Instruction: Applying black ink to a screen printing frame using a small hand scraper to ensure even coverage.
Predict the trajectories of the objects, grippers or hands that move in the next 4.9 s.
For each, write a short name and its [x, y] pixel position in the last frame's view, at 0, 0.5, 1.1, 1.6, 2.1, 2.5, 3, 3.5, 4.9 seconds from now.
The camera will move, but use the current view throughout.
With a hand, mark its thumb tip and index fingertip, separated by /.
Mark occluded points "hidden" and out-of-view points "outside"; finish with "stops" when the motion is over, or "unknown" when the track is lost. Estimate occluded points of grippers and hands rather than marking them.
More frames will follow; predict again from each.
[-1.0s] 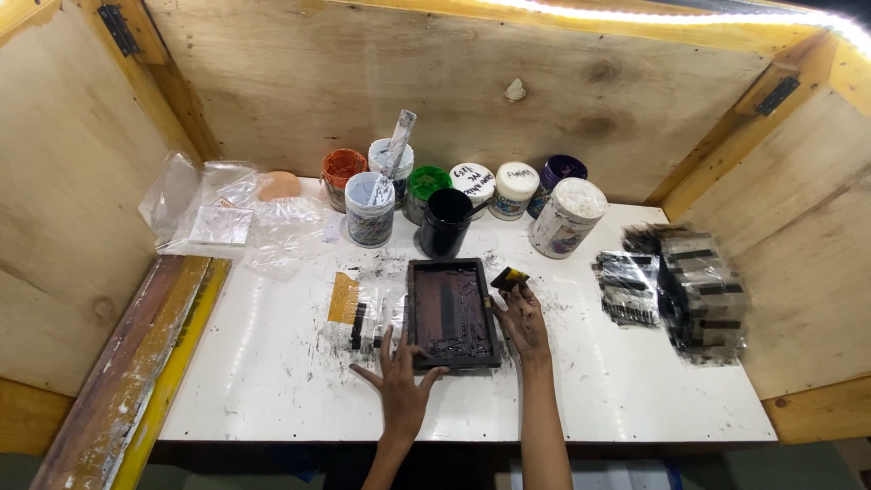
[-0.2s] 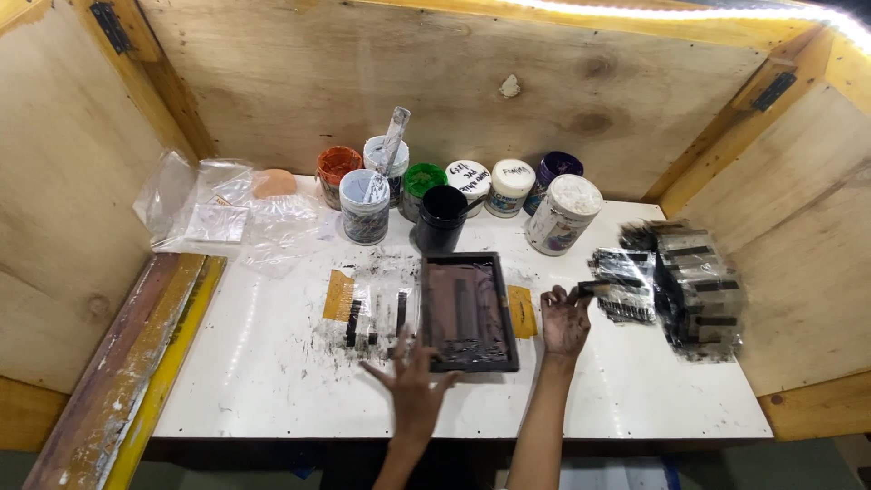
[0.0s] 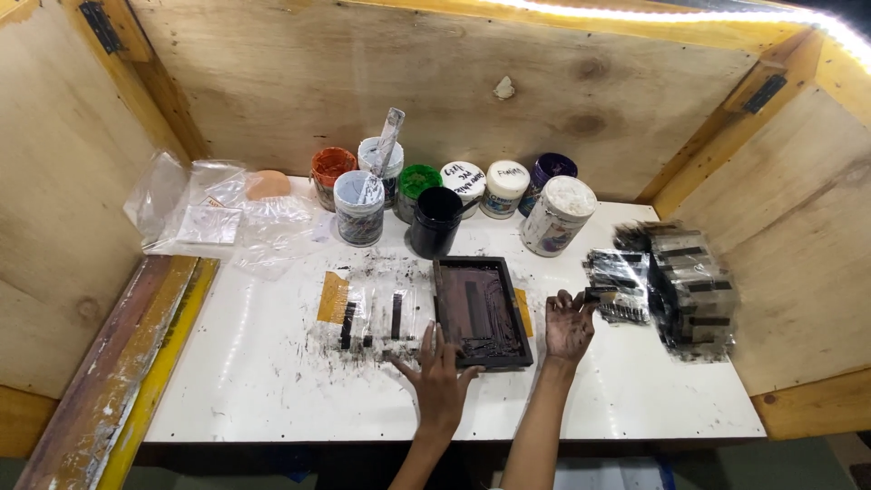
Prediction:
small yellow and black scraper: [596, 294] [564, 279] [505, 280] [483, 295] [479, 329] [480, 301] [473, 295] [478, 331] [480, 333]
left hand: [483, 370]/[457, 348] [486, 367]/[460, 352] [491, 364]/[464, 346] [487, 366]/[464, 349] [488, 366]/[463, 348] [489, 366]/[464, 354] [488, 366]/[464, 356] [486, 362]/[463, 355] [482, 367]/[451, 328]
right hand: [586, 305]/[594, 302] [558, 293]/[569, 283] [502, 284]/[511, 280] [494, 302]/[491, 299] [501, 336]/[482, 324] [500, 303]/[486, 294] [497, 303]/[477, 292] [496, 336]/[483, 332] [478, 338]/[497, 331]

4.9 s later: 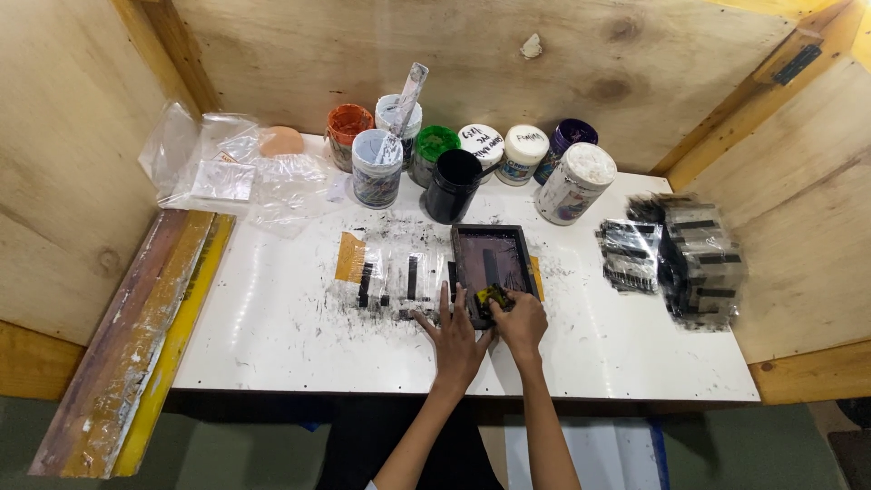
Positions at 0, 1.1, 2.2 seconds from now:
small yellow and black scraper: [493, 297] [502, 244] [495, 233]
right hand: [491, 301]/[509, 295] [506, 246]/[514, 239] [505, 230]/[497, 224]

